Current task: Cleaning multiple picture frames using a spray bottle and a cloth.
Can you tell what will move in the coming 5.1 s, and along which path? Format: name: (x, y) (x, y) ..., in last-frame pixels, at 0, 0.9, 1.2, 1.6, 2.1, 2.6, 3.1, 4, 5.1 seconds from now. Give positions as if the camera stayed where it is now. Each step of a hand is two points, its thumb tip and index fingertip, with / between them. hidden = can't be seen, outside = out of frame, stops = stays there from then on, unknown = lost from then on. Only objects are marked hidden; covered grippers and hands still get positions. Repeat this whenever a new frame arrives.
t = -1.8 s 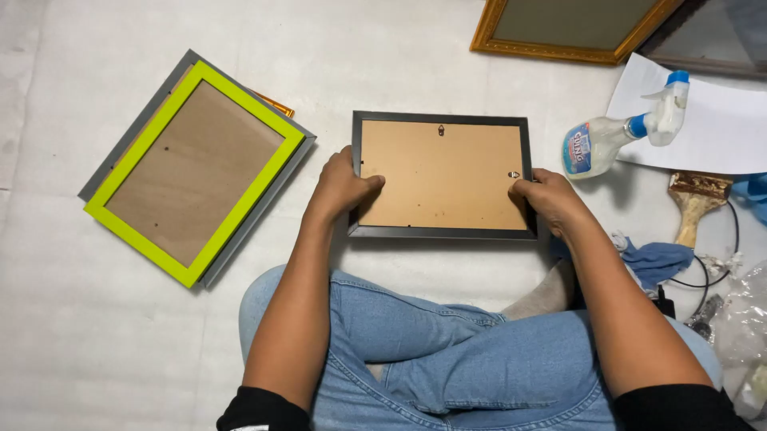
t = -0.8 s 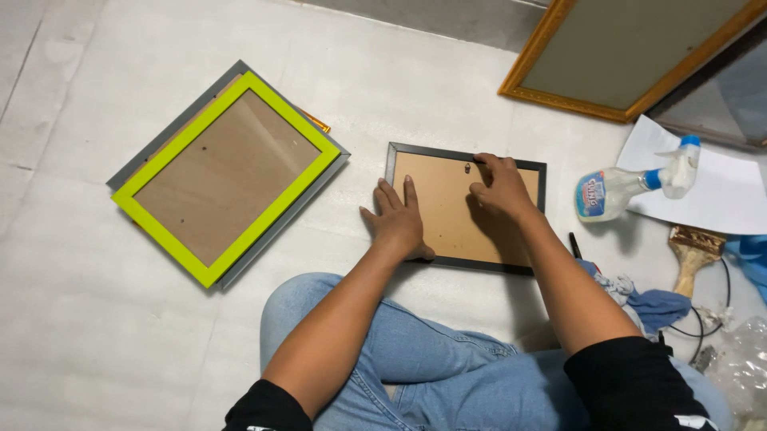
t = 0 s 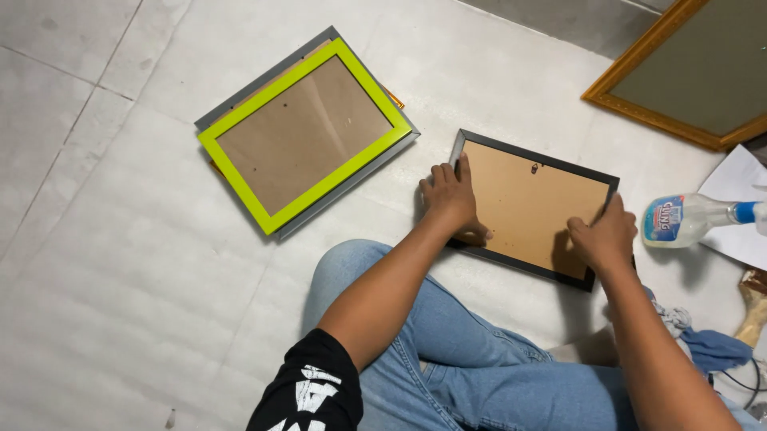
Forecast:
black picture frame with tan backing: (532, 208) (526, 185) (527, 153) (377, 97) (302, 109) (294, 137) stops
ornate gold picture frame: (707, 57) (707, 57) (707, 57) (707, 57) (707, 57) (707, 57) (707, 57) (668, 34) (510, 199)
left hand: (491, 235)/(458, 154) (458, 142)/(447, 156) (424, 106)/(450, 116) (302, 92)/(282, 114) (282, 124)/(233, 154) (307, 123)/(241, 117) (600, 156)/(553, 104) outside/(670, 0) (487, 125)/(482, 133)
right hand: (577, 223)/(604, 203) (610, 219)/(601, 225) (613, 192)/(602, 197) (470, 92)/(474, 91) (374, 84)/(395, 73) (491, 200)/(490, 186) (538, 239)/(534, 229) (570, 235)/(562, 227) (611, 214)/(611, 216)

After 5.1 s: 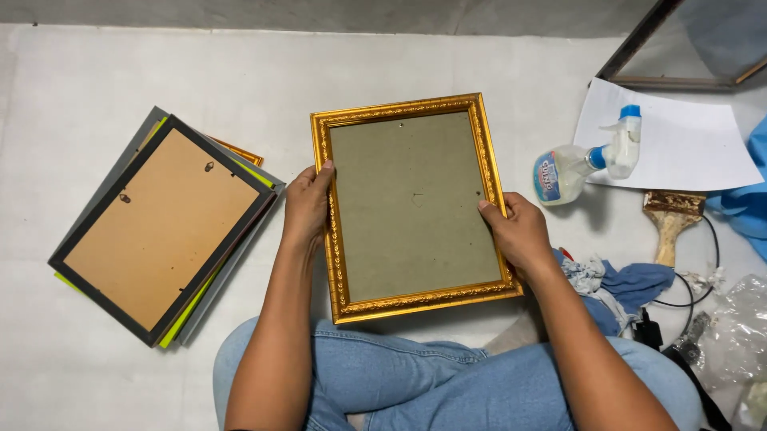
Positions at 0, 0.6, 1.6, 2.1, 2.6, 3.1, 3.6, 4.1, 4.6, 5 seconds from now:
ornate gold picture frame: (412, 206) (405, 207) (400, 203) stops
blue cleaning cloth: (614, 287) (614, 287) (614, 287) (585, 309) (458, 266) (433, 237) (481, 233) (495, 204) (494, 182) (487, 208)
left hand: (329, 163)/(336, 168) (319, 167)/(320, 167) (338, 184)/(318, 169) (345, 174)/(327, 157) (449, 246)/(456, 226) (404, 184)/(402, 211) (452, 234)/(460, 224) (434, 277)/(452, 220) (436, 296)/(447, 226) (434, 297)/(446, 225)
right hand: (482, 206)/(487, 205) (479, 215)/(482, 201) (488, 227)/(480, 214) (559, 290)/(564, 295) (476, 211)/(470, 214) (471, 218)/(459, 187) (502, 189)/(484, 176) (494, 163)/(491, 145) (483, 144)/(475, 128) (481, 178)/(474, 160)

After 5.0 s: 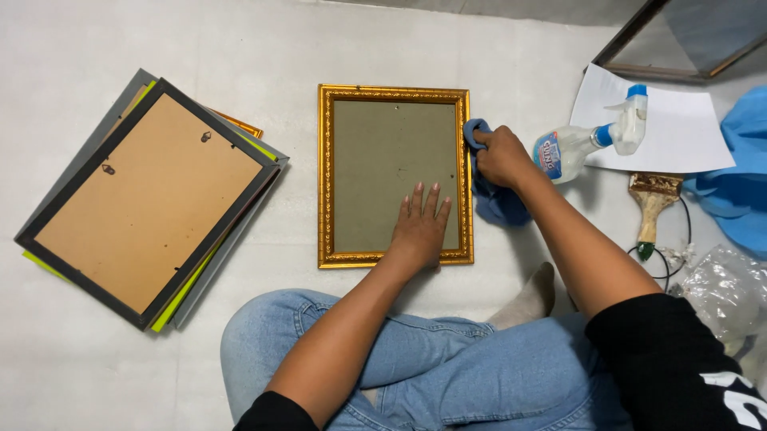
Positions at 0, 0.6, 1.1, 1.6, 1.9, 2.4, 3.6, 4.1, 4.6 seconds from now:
ornate gold picture frame: (395, 175) (395, 175) (395, 175) (395, 175) (389, 177) (385, 164) (384, 151) (391, 157) (391, 157)
blue cleaning cloth: (491, 182) (491, 165) (515, 243) (513, 255) (513, 255) (513, 255) (513, 255) (513, 255) (502, 257)
clear spray bottle with blue nozzle: (584, 144) (584, 144) (584, 144) (576, 140) (579, 146) (558, 198) (544, 163) (583, 150) (596, 155)
left hand: (434, 270)/(445, 200) (432, 267)/(445, 200) (433, 262)/(448, 197) (358, 167)/(325, 140) (337, 192)/(310, 182) (327, 168)/(311, 160) (357, 152)/(323, 122) (408, 184)/(394, 179) (490, 240)/(491, 236)
right hand: (483, 153)/(474, 136) (478, 139)/(469, 119) (490, 245)/(474, 222) (563, 129)/(618, 115) (567, 120)/(573, 128) (531, 205)/(533, 204) (517, 136)/(526, 135) (591, 120)/(594, 125) (494, 270)/(489, 255)

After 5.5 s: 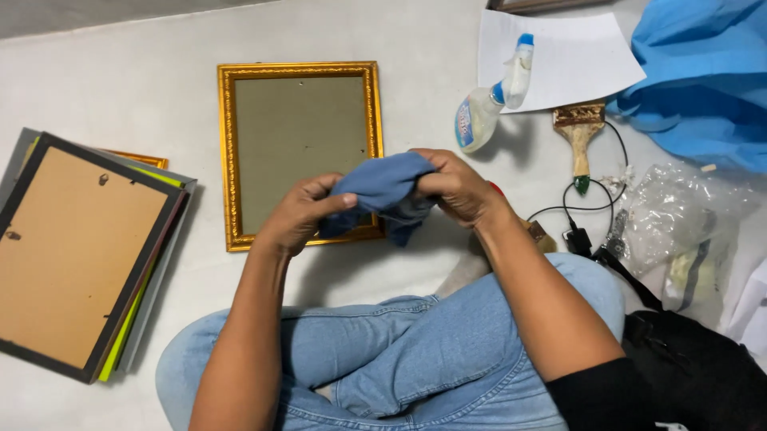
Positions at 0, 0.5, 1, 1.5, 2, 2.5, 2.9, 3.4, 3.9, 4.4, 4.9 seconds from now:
ornate gold picture frame: (303, 154) (303, 154) (283, 140) (297, 139) (282, 141) (273, 146) stops
blue cleaning cloth: (386, 192) (449, 168) (428, 158) (422, 154) (397, 160) (404, 119) (394, 133) (408, 175) (405, 202) (404, 116) (418, 187)
left hand: (353, 200)/(351, 195) (388, 233)/(376, 219) (312, 210)/(312, 237) (307, 215)/(272, 207) (305, 245)/(229, 201) (308, 250)/(238, 204) (305, 249)/(236, 202) stops
right hand: (416, 196)/(403, 178) (431, 135)/(409, 137) (391, 134)/(396, 133) (409, 132)/(405, 131) (398, 133)/(398, 113) (381, 86)/(372, 69) (379, 108)/(373, 103) (384, 193)/(387, 191) (397, 193)/(393, 188) (382, 95)/(378, 70) (397, 220)/(389, 200)

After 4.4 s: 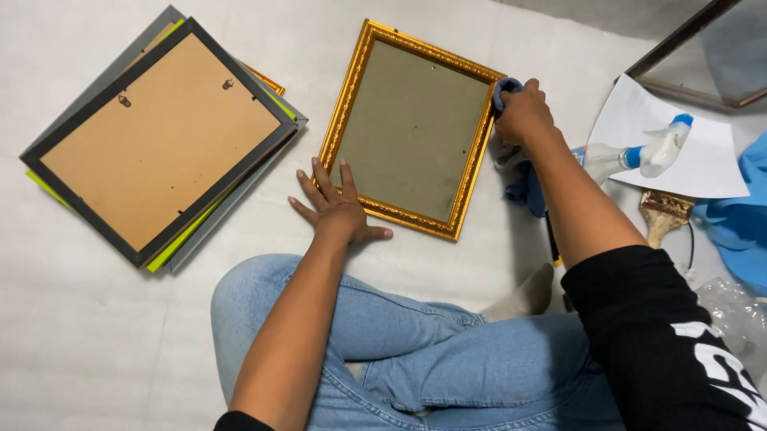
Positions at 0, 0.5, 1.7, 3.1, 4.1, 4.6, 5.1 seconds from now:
ornate gold picture frame: (412, 128) (412, 128) (418, 132) (424, 150) (436, 145) stops
blue cleaning cloth: (515, 150) (514, 216) (509, 227) (512, 265) (513, 259) (465, 289) (511, 254)
left hand: (386, 232)/(340, 165) (384, 228)/(338, 160) (352, 169)/(334, 170) (382, 183)/(368, 189) (408, 233)/(374, 161) stops
right hand: (500, 123)/(503, 98) (471, 239)/(469, 218) (512, 202)/(513, 203) (520, 252)/(512, 230) (511, 239)/(519, 220) (437, 301)/(437, 283) (499, 230)/(520, 218)

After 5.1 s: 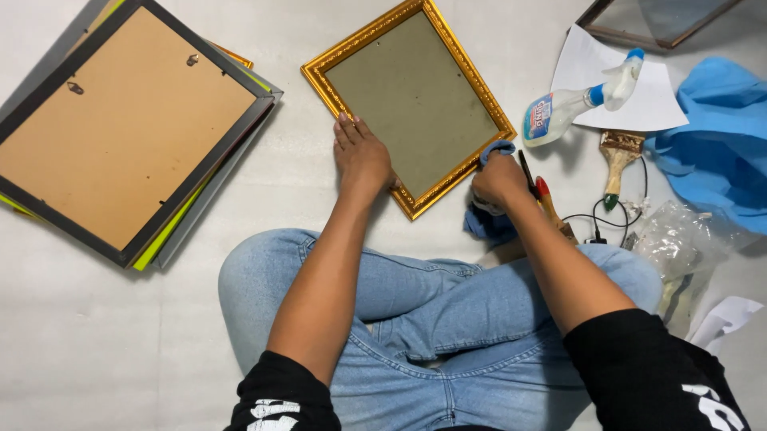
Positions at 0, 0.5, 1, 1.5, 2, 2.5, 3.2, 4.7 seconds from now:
ornate gold picture frame: (410, 104) (410, 104) (410, 104) (410, 104) (410, 104) (414, 112) (406, 112) (421, 93)
blue cleaning cloth: (489, 198) (458, 240) (501, 188) (465, 221) (481, 207) (468, 210) (478, 205) (498, 190)
left hand: (399, 184)/(354, 120) (398, 183)/(358, 117) (398, 181)/(356, 115) (400, 182)/(356, 115) (390, 121)/(345, 73) (356, 80)/(324, 57) (341, 86)/(299, 108) (351, 141)/(342, 129)
right hand: (476, 177)/(491, 165) (418, 249)/(418, 232) (504, 155)/(512, 135) (432, 219)/(437, 206) (483, 188)/(490, 173) (462, 181)/(475, 178) (481, 174)/(480, 160) (493, 176)/(499, 166)

